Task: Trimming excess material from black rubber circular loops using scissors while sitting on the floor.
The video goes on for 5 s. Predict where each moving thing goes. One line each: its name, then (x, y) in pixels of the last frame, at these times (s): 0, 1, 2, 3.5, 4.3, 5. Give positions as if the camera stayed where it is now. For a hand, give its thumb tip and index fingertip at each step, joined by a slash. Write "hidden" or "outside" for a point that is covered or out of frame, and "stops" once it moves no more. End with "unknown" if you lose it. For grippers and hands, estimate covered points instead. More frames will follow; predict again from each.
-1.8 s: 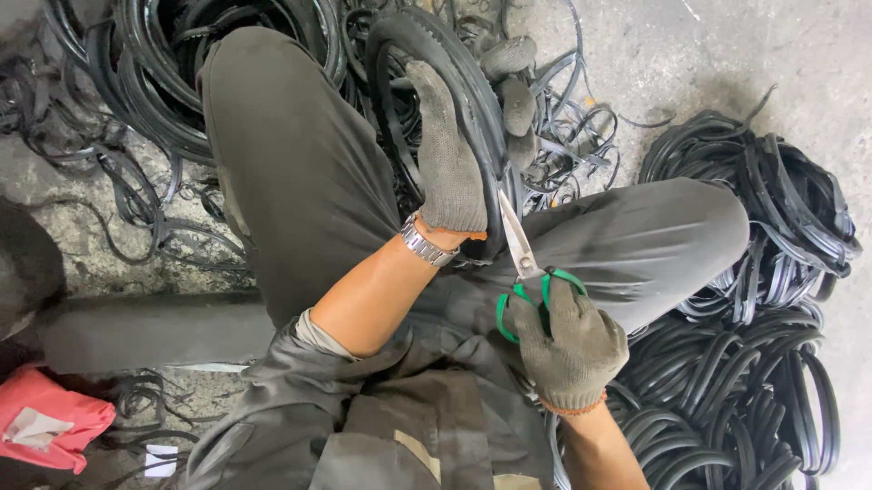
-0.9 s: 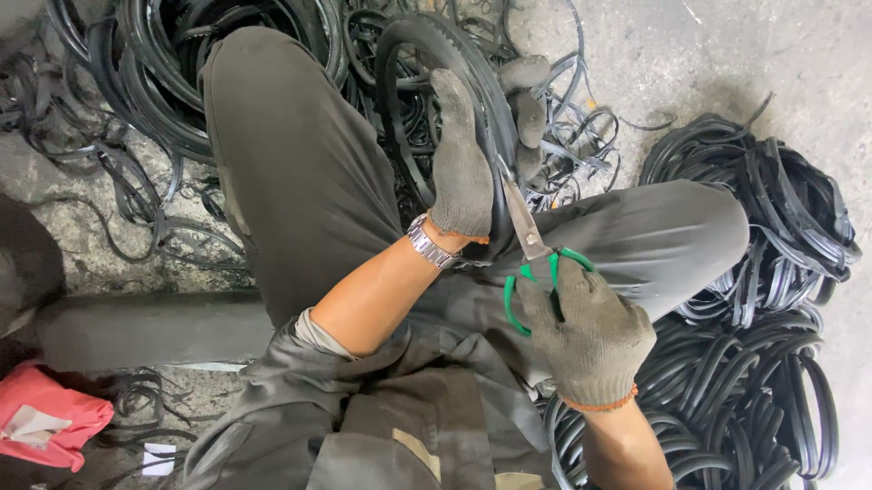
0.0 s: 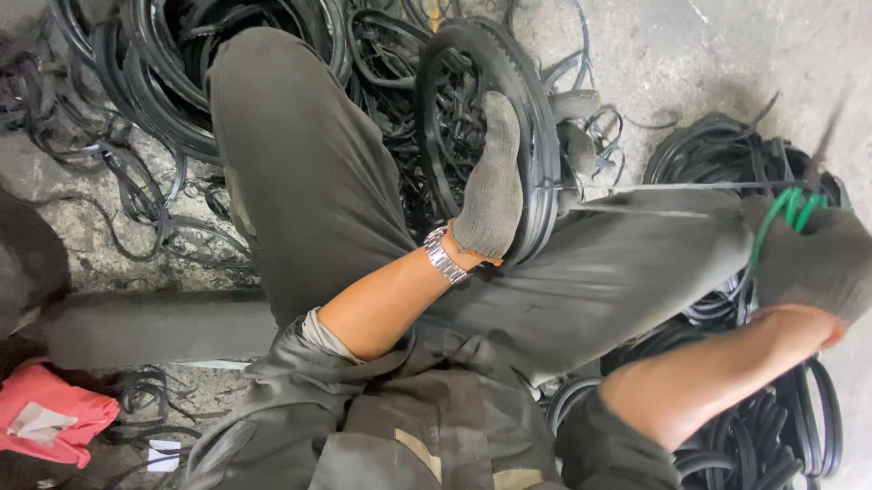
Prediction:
green-handled scissors: (807, 188) hidden (595, 185) hidden (842, 297) (717, 70)
black rubber loop: (490, 139) (461, 120) (486, 119) (568, 150) (514, 91) (456, 129)
thin rubber trimming strip: (674, 186) hidden hidden (792, 144) (741, 209) hidden
left hand: (491, 99)/(572, 115) (476, 97)/(534, 97) (483, 112)/(554, 120) (563, 142)/(628, 193) (410, 70)/(491, 138) (442, 70)/(505, 83)

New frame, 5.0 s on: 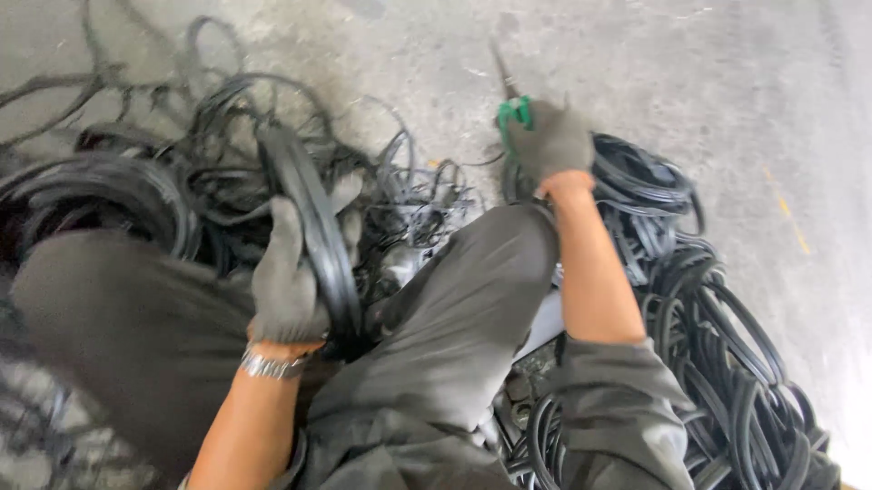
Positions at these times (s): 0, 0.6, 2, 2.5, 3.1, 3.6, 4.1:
green-handled scissors: (514, 101) (438, 292) (406, 294) (393, 290) (424, 277) (396, 283) (411, 311)
black rubber loop: (311, 231) (298, 219) (286, 227) (267, 231) stops
left hand: (272, 199)/(340, 181) (259, 202)/(329, 184) (278, 209)/(317, 200) (225, 209)/(293, 178) (216, 213)/(297, 174) (192, 217)/(296, 165) (198, 224)/(292, 167)
right hand: (507, 117)/(529, 120) (436, 316)/(441, 297) (404, 320)/(425, 296) (388, 324)/(417, 290) (418, 299)/(427, 284) (369, 316)/(392, 281) (407, 341)/(425, 302)

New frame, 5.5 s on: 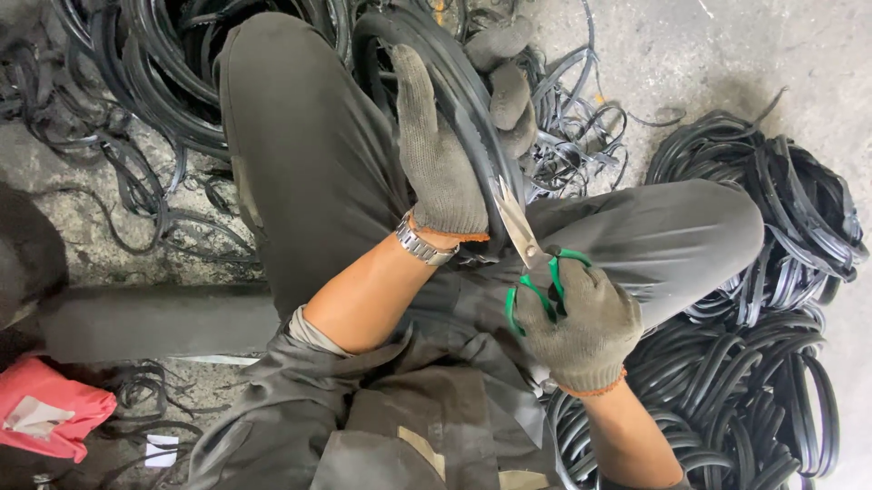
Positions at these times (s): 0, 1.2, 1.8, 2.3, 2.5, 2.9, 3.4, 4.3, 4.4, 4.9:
green-handled scissors: (534, 257) (537, 245) (531, 254) (557, 263) (540, 254) (536, 247) (565, 252) (555, 270) (543, 262) (534, 247)
black rubber loop: (443, 122) (435, 120) (438, 119) (441, 117) (441, 117) (438, 118) (449, 119) (432, 102) stops
left hand: (395, 74)/(521, 52) (395, 75)/(519, 54) (398, 74)/(522, 51) (399, 72)/(522, 52) (409, 72)/(525, 54) (417, 73)/(537, 63) (428, 72)/(545, 63) (428, 62)/(527, 73) (430, 65)/(532, 73) (441, 67)/(529, 78)
right hand: (522, 285)/(553, 264) (526, 271)/(557, 270) (514, 283)/(557, 271) (547, 287)/(568, 264) (528, 285)/(560, 268) (519, 278)/(561, 263) (555, 274)/(570, 273) (550, 296)/(560, 282) (537, 289)/(564, 268) (521, 276)/(560, 261)

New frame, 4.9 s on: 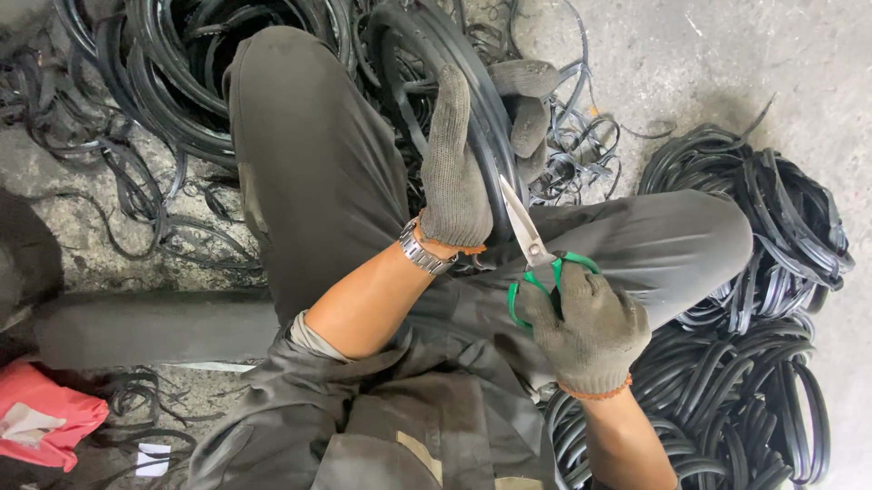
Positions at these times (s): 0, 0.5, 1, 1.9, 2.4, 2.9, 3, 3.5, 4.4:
green-handled scissors: (538, 257) (540, 249) (538, 248) (536, 247) (608, 192) (533, 248) (553, 249) (525, 273) (549, 275)
black rubber loop: (447, 117) (443, 116) (438, 117) (444, 124) (468, 126) (461, 151) (455, 144) (454, 131) (440, 133)
left hand: (456, 82)/(539, 94) (462, 110)/(516, 115) (433, 184)/(464, 184) (463, 98)/(547, 118) (488, 138)/(499, 105) (403, 85)/(530, 88) (409, 84)/(534, 90) (415, 79)/(532, 80) (406, 87)/(527, 94)
right hand: (525, 285)/(563, 271) (523, 275)/(571, 261) (524, 276)/(570, 259) (521, 281)/(567, 261) (574, 217)/(593, 199) (503, 276)/(533, 251) (526, 275)/(545, 256) (513, 302)/(550, 278) (542, 298)/(564, 290)

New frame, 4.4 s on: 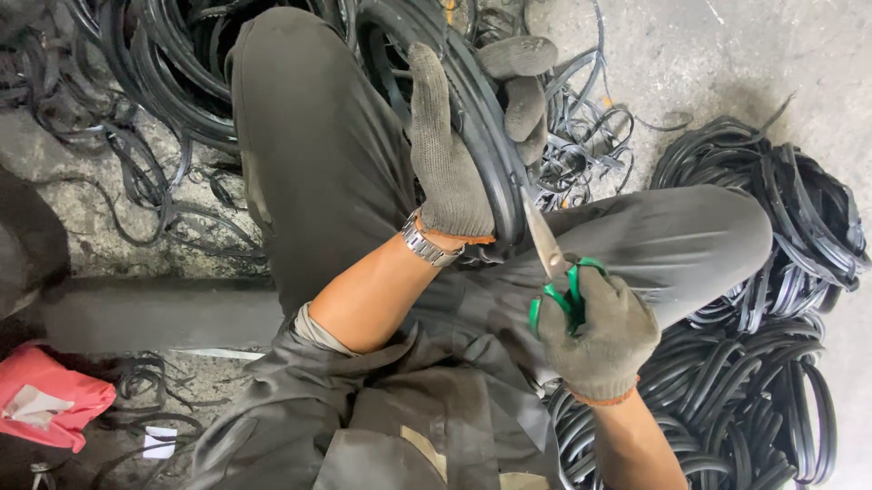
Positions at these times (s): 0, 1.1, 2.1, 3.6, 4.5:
black rubber loop: (447, 117) (449, 118) (451, 116) (465, 113) (458, 109)
left hand: (411, 67)/(540, 76) (415, 73)/(533, 76) (461, 117)/(485, 98) (489, 130)/(507, 109) (484, 124)/(494, 87)
right hand: (549, 292)/(572, 283) (542, 289)/(564, 280) (530, 288)/(577, 272) (532, 295)/(574, 278) (545, 292)/(579, 267)

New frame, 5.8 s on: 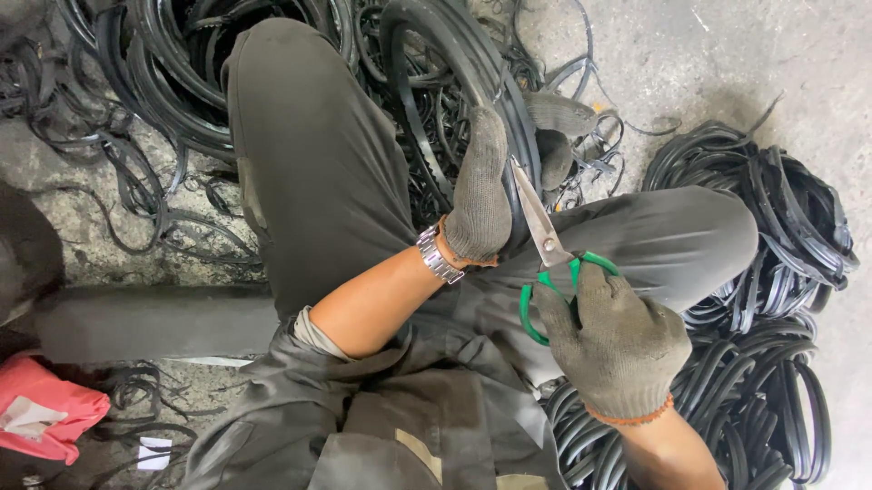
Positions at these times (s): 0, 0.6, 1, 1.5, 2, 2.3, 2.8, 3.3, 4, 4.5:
green-handled scissors: (553, 253) (579, 228) (538, 257) (540, 276) (531, 254) (532, 253) (548, 269) (539, 270) (536, 264) (540, 262)
black rubber loop: (463, 116) (487, 135) (462, 141) (445, 115) (446, 110) (445, 112) stops
left hand: (497, 143)/(542, 150) (501, 137)/(566, 140) (405, 82)/(545, 72) (411, 81)/(535, 86) (402, 172)/(482, 171) (366, 227)/(433, 223) (354, 243)/(418, 231) (362, 245)/(418, 229) (375, 262)/(417, 240) (461, 147)/(489, 131)
right hand: (537, 287)/(582, 262) (576, 248)/(584, 228) (507, 284)/(542, 257) (523, 305)/(549, 277) (510, 281)/(553, 256) (514, 283)/(553, 268) (542, 294)/(563, 283) (521, 299)/(557, 279) (519, 295)/(560, 291) (525, 294)/(561, 286)

